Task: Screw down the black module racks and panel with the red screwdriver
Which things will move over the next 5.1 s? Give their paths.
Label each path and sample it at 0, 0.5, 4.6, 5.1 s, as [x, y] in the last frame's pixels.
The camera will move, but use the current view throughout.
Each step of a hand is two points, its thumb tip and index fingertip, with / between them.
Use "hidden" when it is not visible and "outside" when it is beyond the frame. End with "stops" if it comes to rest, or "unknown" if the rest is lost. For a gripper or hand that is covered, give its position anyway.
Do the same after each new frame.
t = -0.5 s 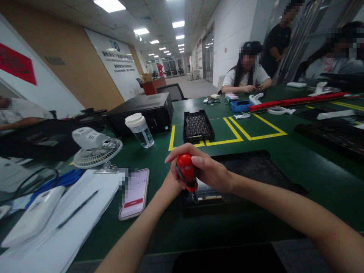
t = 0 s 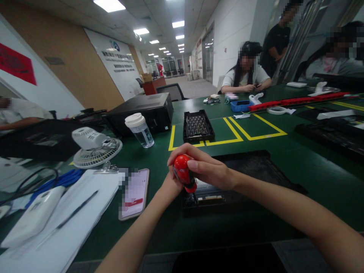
right hand: [174, 161]/[158, 161] [176, 166]/[164, 160] [173, 161]/[167, 160] [171, 169]/[175, 159]

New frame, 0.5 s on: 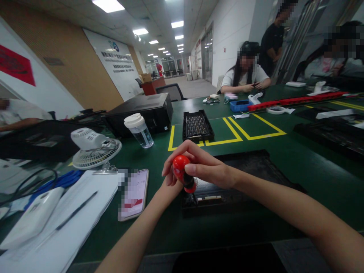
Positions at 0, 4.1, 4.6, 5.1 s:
right hand: [173, 166]/[161, 160] [170, 162]/[164, 160] [169, 169]/[173, 159] [165, 180]/[172, 158]

